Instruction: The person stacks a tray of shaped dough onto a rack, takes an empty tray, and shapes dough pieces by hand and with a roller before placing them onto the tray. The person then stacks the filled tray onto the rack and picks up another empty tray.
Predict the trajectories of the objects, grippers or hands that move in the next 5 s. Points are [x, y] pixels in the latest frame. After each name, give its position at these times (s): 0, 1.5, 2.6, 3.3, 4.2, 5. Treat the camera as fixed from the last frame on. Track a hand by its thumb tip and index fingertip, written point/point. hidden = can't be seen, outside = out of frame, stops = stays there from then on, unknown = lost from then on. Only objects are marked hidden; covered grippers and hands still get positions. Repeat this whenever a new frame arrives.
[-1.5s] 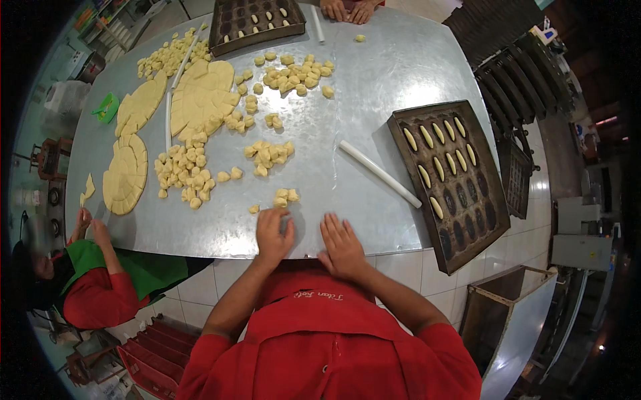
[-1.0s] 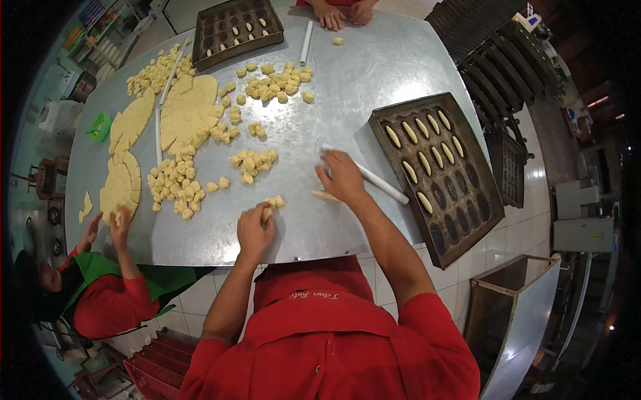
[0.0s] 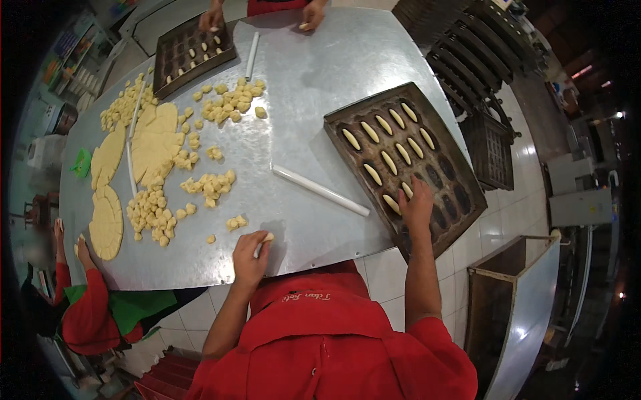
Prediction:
white rolling pin: [320, 190] [321, 200] [330, 185] [330, 185] [322, 197] [310, 233]
small dough piece: [267, 238] [290, 220] [275, 216] [371, 169] [421, 184] [421, 184]
small dough piece: hidden hidden [232, 222] [240, 249] [289, 226] [286, 219]
left hand: [268, 244]/[266, 233] [292, 227]/[281, 200] [236, 230]/[235, 215] [242, 254]/[239, 242] [285, 236]/[290, 219] [287, 241]/[273, 213]
right hand: [401, 189]/[408, 178] [308, 211]/[306, 190] [263, 196]/[272, 167] [372, 179]/[376, 174] [321, 205]/[322, 191] [304, 236]/[304, 218]

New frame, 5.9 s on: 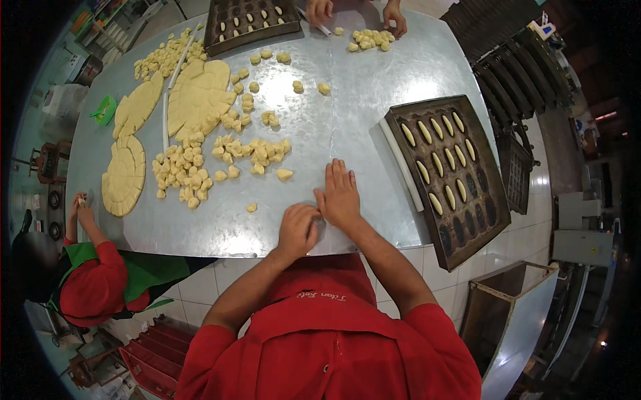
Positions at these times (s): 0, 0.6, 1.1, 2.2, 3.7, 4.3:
white rolling pin: [402, 165] [402, 165] [402, 165] [378, 181] [390, 157] [390, 157]
small dough piece: [333, 195] [331, 192] [363, 175] [472, 186] stops
small dough piece: hidden [284, 172] [300, 202] [340, 202] [333, 209] hidden
left hand: [315, 225]/[319, 214] [290, 175]/[282, 169] [293, 211]/[292, 197] [326, 214]/[336, 195] [325, 239]/[331, 219] [258, 177]/[258, 165]
right hand: [319, 198]/[330, 174] [320, 160]/[328, 136] [368, 182]/[370, 177] [372, 189]/[378, 176] [340, 213]/[341, 197] [311, 223]/[316, 191]

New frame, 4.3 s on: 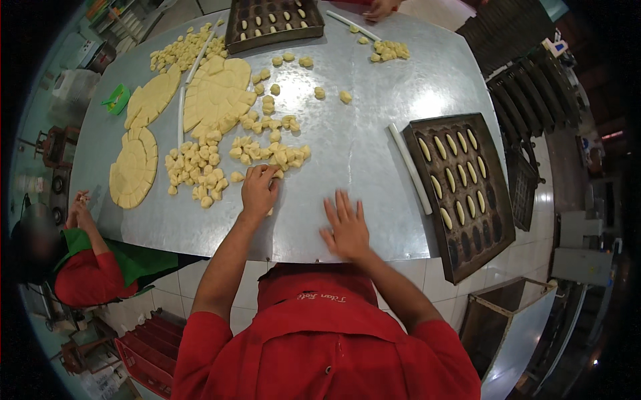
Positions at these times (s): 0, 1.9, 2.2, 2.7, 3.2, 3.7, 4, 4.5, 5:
white rolling pin: [411, 168] [367, 193] [351, 204] [365, 214] [407, 165] stops
small dough piece: [277, 174] [353, 212] [348, 207] [350, 203] [349, 215] [345, 206] [343, 200] [355, 199] [448, 246]
small dough piece: hidden hidden hidden hidden hidden hidden [282, 160] [298, 216] [293, 213]
left hand: [275, 180]/[275, 169] [342, 216]/[347, 200] [337, 203]/[336, 175] [339, 228]/[338, 199] [339, 243]/[345, 221] [285, 179]/[284, 161] [283, 168]/[283, 157] [301, 228]/[306, 217] [295, 218]/[295, 209]
right hand: [324, 230]/[331, 198] [388, 209]/[396, 194] [357, 203]/[364, 177] [368, 223]/[367, 206] [354, 232]/[357, 211] [322, 267]/[333, 235] [333, 171]/[344, 147] [363, 206]/[364, 200] [446, 253]/[450, 247]

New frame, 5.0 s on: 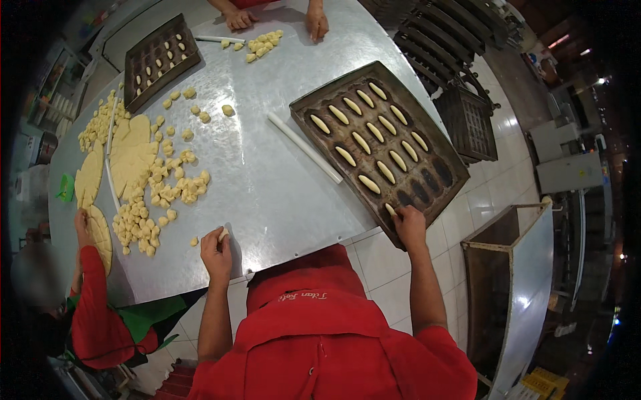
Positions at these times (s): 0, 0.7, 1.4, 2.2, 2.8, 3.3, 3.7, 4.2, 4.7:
white rolling pin: [304, 148] [284, 204] [277, 221] [308, 150] [308, 150] [308, 150] [308, 150] [308, 150] [283, 230]
small dough piece: [222, 234] [260, 220] [261, 210] [250, 224] [247, 210] [259, 198] [405, 194] [408, 202] [408, 202]
small dough piece: hidden hidden hidden hidden hidden [224, 237] [246, 255] [265, 225] [268, 224]
left hand: [226, 237]/[223, 229] [260, 231]/[262, 213] [262, 228]/[250, 202] [248, 230]/[244, 212] [203, 190]/[198, 183] [225, 240]/[218, 229] [249, 256]/[236, 235] [264, 232]/[263, 222] [264, 245]/[249, 222]
right hand: [396, 218]/[398, 211] [288, 207]/[283, 196] [282, 222]/[282, 201] [253, 206]/[258, 185] [238, 188]/[242, 159] [272, 202]/[271, 196] [406, 200]/[408, 195] [320, 189]/[324, 170] [295, 232]/[288, 218]

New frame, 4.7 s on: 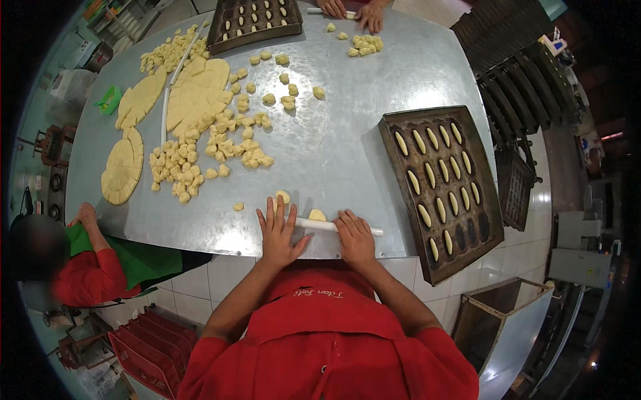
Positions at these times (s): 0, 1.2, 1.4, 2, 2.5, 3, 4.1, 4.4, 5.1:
white rolling pin: [333, 227] [385, 173] [385, 173] [385, 173] [385, 173] [385, 173] [337, 205] [337, 212] [363, 169]
small dough piece: [317, 216] [315, 209] [311, 218] [311, 208] [311, 200] [460, 229] [461, 235] stops
small dough piece: [275, 204] [275, 204] [275, 204] [269, 182] [285, 216] [287, 217] [315, 205] [316, 203] [313, 214]
left hand: [306, 234]/[301, 208] [311, 236]/[311, 209] [305, 248]/[309, 225] [274, 189]/[276, 175] [284, 222]/[286, 209] [269, 224]/[278, 210] [306, 203]/[303, 177] [309, 212]/[303, 183] [307, 243]/[311, 217]
right hand: [339, 232]/[337, 217] [321, 232]/[320, 211] [317, 221]/[322, 204] [289, 211]/[300, 179] [317, 207]/[318, 200] [460, 234]/[463, 230] [326, 199]/[330, 175] [327, 210]/[333, 187] [320, 224]/[324, 203]

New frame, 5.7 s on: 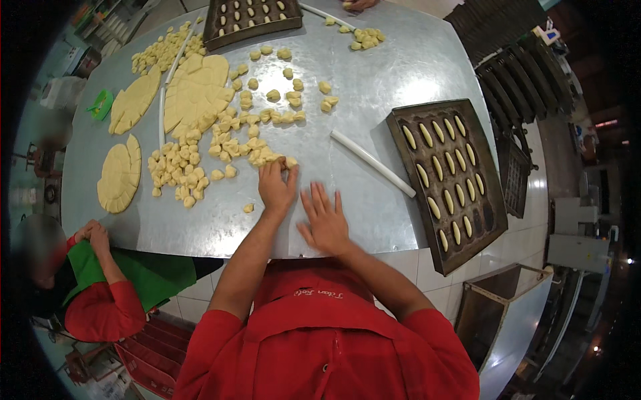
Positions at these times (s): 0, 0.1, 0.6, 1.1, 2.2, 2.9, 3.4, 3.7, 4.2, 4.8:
white rolling pin: [374, 163] [374, 163] [374, 163] [374, 163] [343, 209] [346, 190] [391, 154] stops
small dough piece: [331, 199] [331, 197] [334, 187] [478, 216] stops
small dough piece: [290, 162] [291, 159] [299, 197] [292, 197] [333, 204] [333, 202] [334, 207] [334, 200] [334, 190] [415, 181]
left hand: [294, 169]/[286, 160] [293, 165]/[286, 159] [292, 205]/[295, 194] [283, 201]/[283, 188] [320, 213]/[320, 188] [324, 218]/[324, 191] [329, 242]/[330, 217] [296, 230]/[299, 219] [286, 230]/[288, 219] [276, 228]/[277, 216]
right hand: [302, 225]/[308, 192] [305, 184]/[316, 153] [338, 191]/[339, 186] [475, 219]/[478, 216] [342, 208]/[346, 183] [352, 211]/[352, 197] [335, 217]/[339, 212] [311, 223]/[319, 192] [322, 157]/[327, 140] [417, 191]/[419, 183]

